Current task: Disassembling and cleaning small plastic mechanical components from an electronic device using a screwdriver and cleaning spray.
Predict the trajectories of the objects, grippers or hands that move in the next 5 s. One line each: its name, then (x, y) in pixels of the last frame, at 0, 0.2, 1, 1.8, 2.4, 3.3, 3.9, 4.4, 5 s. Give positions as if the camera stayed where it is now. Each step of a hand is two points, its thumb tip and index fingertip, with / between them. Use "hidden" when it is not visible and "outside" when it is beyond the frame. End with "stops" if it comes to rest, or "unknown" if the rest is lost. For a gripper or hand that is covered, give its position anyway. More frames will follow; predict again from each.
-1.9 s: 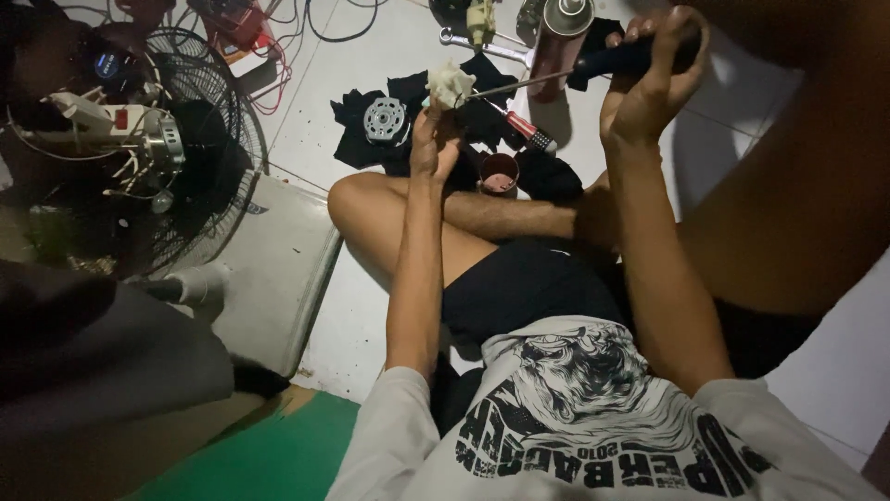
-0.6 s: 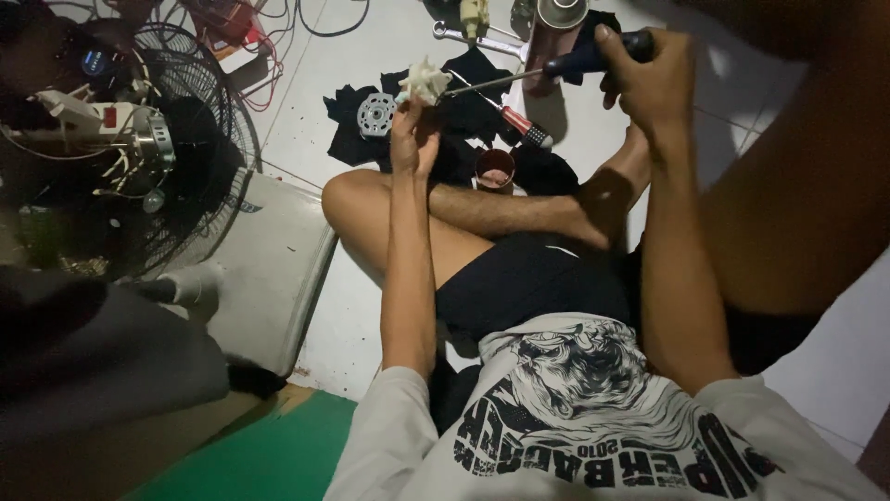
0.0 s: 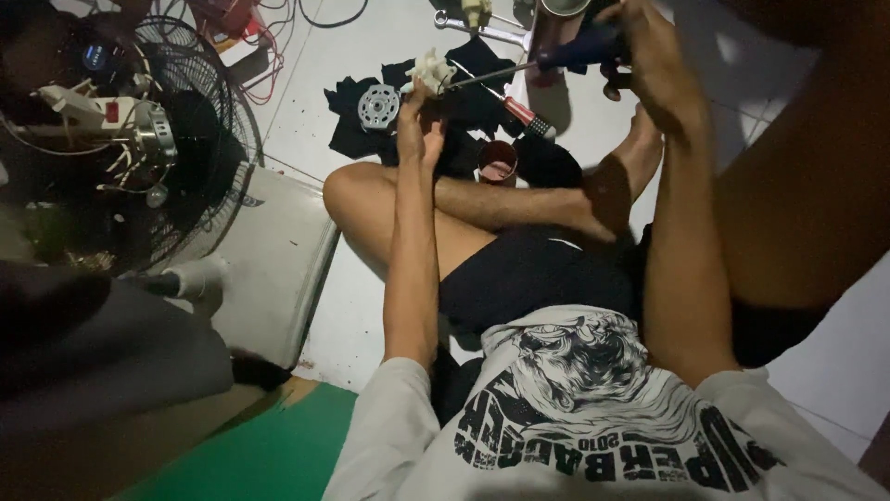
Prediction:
right hand: (637, 3)/(597, 26) (590, 37)/(605, 15) (634, 33)/(631, 5) (635, 32)/(623, 21) (619, 46)/(620, 17) (623, 39)/(613, 35) (611, 48)/(610, 36) (610, 53)/(616, 28) (619, 40)/(607, 38)

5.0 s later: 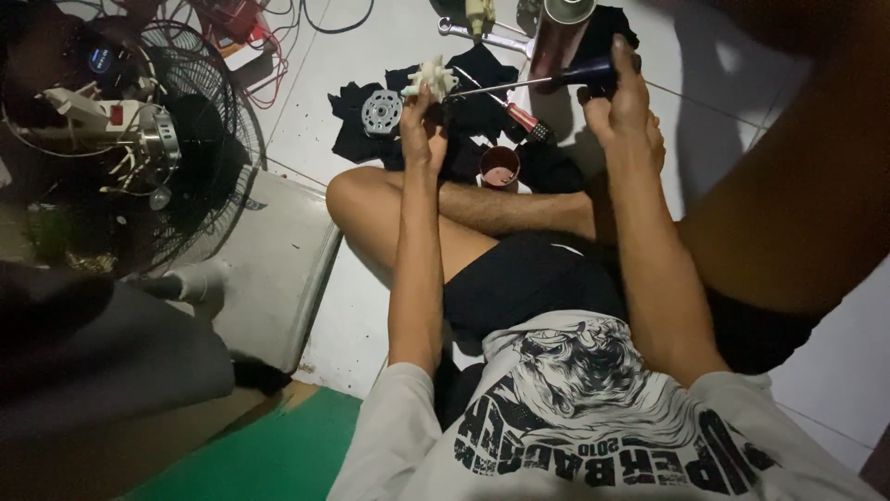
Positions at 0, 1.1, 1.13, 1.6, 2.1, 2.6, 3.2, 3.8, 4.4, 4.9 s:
large blue-handled screwdriver: (559, 78) (569, 75) (569, 75) (577, 74) (582, 93) (517, 100) (481, 97) (486, 98) (485, 94) (506, 141)
white plastic gearbox housing: (432, 79) (433, 81) (433, 81) (440, 76) (431, 72) (444, 75) (446, 74) (439, 81) (435, 116) (425, 117)
left hand: (421, 90)/(425, 86) (430, 88)/(428, 70) (430, 87)/(428, 71) (454, 86)/(431, 57) (422, 78)/(433, 75) (426, 93)/(442, 78) (430, 95)/(440, 86) (426, 101)/(436, 92) (438, 111)/(413, 111) (419, 109)/(412, 101)
right hand: (623, 46)/(611, 44) (642, 48)/(620, 49) (643, 48)/(621, 49) (656, 50)/(632, 49) (653, 49)/(625, 50) (487, 127)/(504, 100) (454, 118)/(472, 80) (460, 112)/(473, 80) (464, 109)/(472, 86) (469, 80)/(463, 83)

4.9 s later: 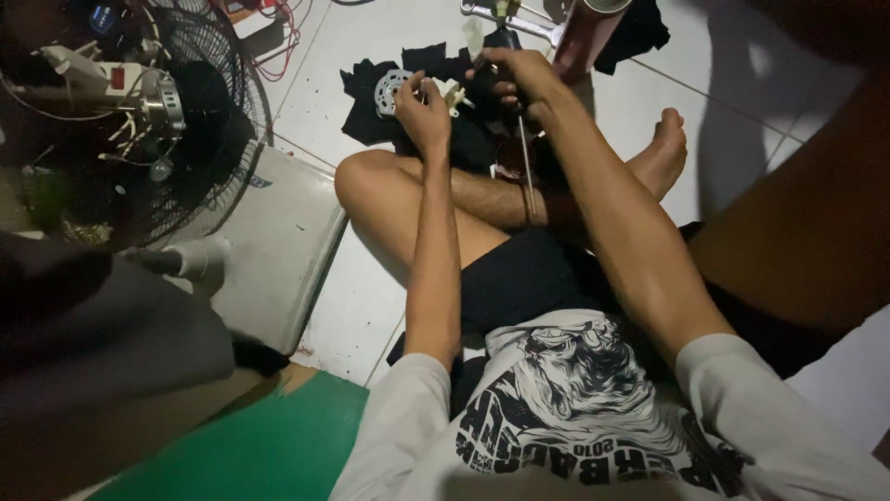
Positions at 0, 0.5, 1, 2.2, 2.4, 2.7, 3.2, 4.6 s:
large blue-handled screwdriver: (520, 122) (536, 130) (534, 136) (551, 125) (549, 124) (556, 127) (561, 134) (581, 93)
flat white plastic gearbox cover: (473, 38) (476, 39) (480, 48) (479, 47) (481, 48) (489, 46) (494, 53) (531, 88)
left hand: (429, 83)/(423, 75) (454, 66)/(469, 64) (472, 69)/(477, 65) (460, 61)/(484, 64) (459, 62)/(484, 61) (474, 71)/(482, 65) (478, 77)/(499, 75) (444, 62)/(442, 63)
right hand: (486, 54)/(479, 57) (504, 52)/(492, 53) (503, 58)/(494, 65) (488, 77)/(495, 70) (489, 79)/(495, 76) (498, 76)/(502, 73) (498, 84)/(506, 84) (548, 109)/(562, 109)

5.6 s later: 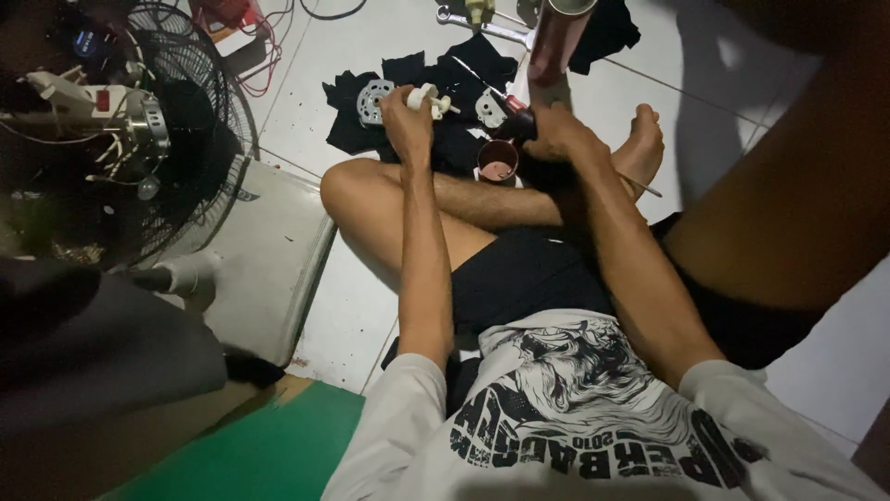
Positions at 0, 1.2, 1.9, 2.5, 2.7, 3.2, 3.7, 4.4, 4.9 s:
large blue-handled screwdriver: (545, 138) (529, 149) stops
white plastic gearbox housing: (421, 99) (424, 86) (455, 105) (473, 106) (475, 113) (463, 116) (468, 119) (450, 122) (420, 88)
small white gear with shaft: (444, 106) (468, 92) hidden hidden hidden hidden hidden hidden (466, 111)
red spray can: (559, 33) (559, 33) (559, 33) (562, 26) (559, 17) (635, 44) (608, 109) (582, 64) (580, 67)
left hand: (426, 99)/(415, 91) (422, 95)/(415, 76) (451, 128)/(438, 96) (462, 129)/(456, 90) (461, 133)/(466, 92) (440, 139)/(470, 95) (460, 144)/(461, 86) (434, 102)/(441, 97) (399, 99)/(395, 71)
right hand: (533, 149)/(532, 115) (467, 89)/(472, 84) (457, 159)/(446, 145) (538, 34)/outside (533, 20)/outside (577, 39)/outside (580, 91)/outside (565, 78)/(592, 14) (671, 145)/(700, 80)

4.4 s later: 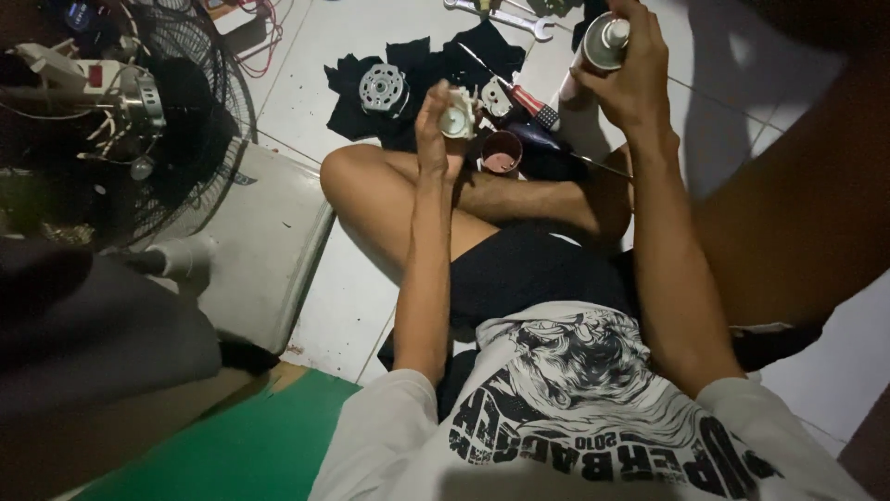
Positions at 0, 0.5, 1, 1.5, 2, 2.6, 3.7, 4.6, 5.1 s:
large blue-handled screwdriver: (567, 149) (567, 149) (567, 149) (567, 149) (528, 145) (519, 161) (540, 186) (548, 175) (537, 182)
white plastic gearbox housing: (458, 114) (428, 77) (406, 60) (445, 84) (452, 90) (454, 87) (467, 85) (468, 87) (459, 92)
left hand: (442, 93)/(448, 88) (405, 89)/(402, 59) (373, 78)/(387, 55) (413, 82)/(443, 72) (423, 79)/(442, 66) (425, 80)/(446, 66) (439, 78)/(454, 62) (442, 79)/(448, 60) (432, 74)/(453, 71)
right hand: (578, 72)/(610, 6) (687, 146)/(722, 80) (758, 377)/(724, 324) (539, 164)/(545, 141) (548, 155)/(548, 125) (587, 167)/(601, 115) (560, 209)/(560, 185) (568, 179)/(553, 166) (546, 196)/(546, 164)

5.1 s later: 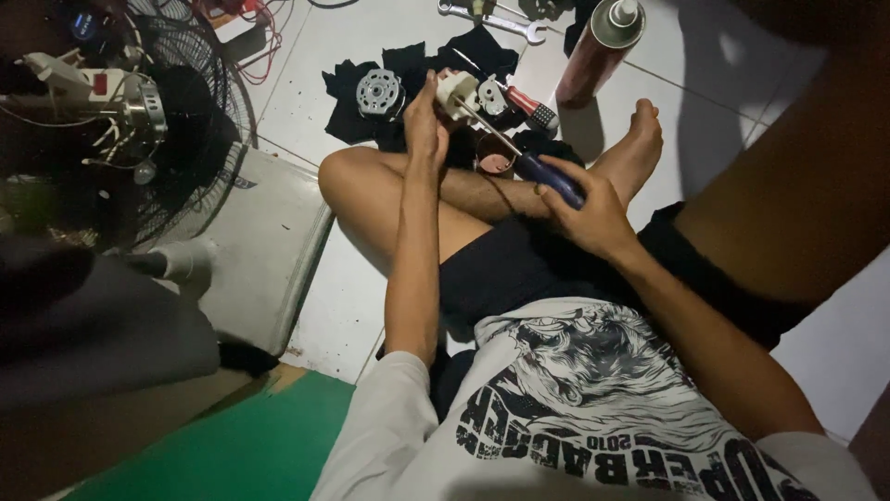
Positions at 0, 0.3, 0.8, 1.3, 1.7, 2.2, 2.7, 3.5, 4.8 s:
large blue-handled screwdriver: (524, 161) (520, 170) (526, 162) (529, 148) (524, 148) (516, 149) (513, 116) (494, 84) (509, 81)
left hand: (429, 76)/(449, 73) (432, 80)/(449, 77) (429, 84)/(441, 76) (435, 86)/(446, 82) (433, 92)/(446, 86) (436, 92)/(446, 89) (434, 95)/(442, 88) (438, 100)/(442, 91) (437, 100)/(449, 92)
right hand: (543, 193)/(542, 161) (535, 206)/(534, 165) (551, 168)/(562, 153) (554, 165)/(546, 142) (559, 163)/(567, 137) (540, 217)/(535, 157) (538, 138)/(550, 102) (519, 108)/(494, 51) (507, 72)/(538, 26)

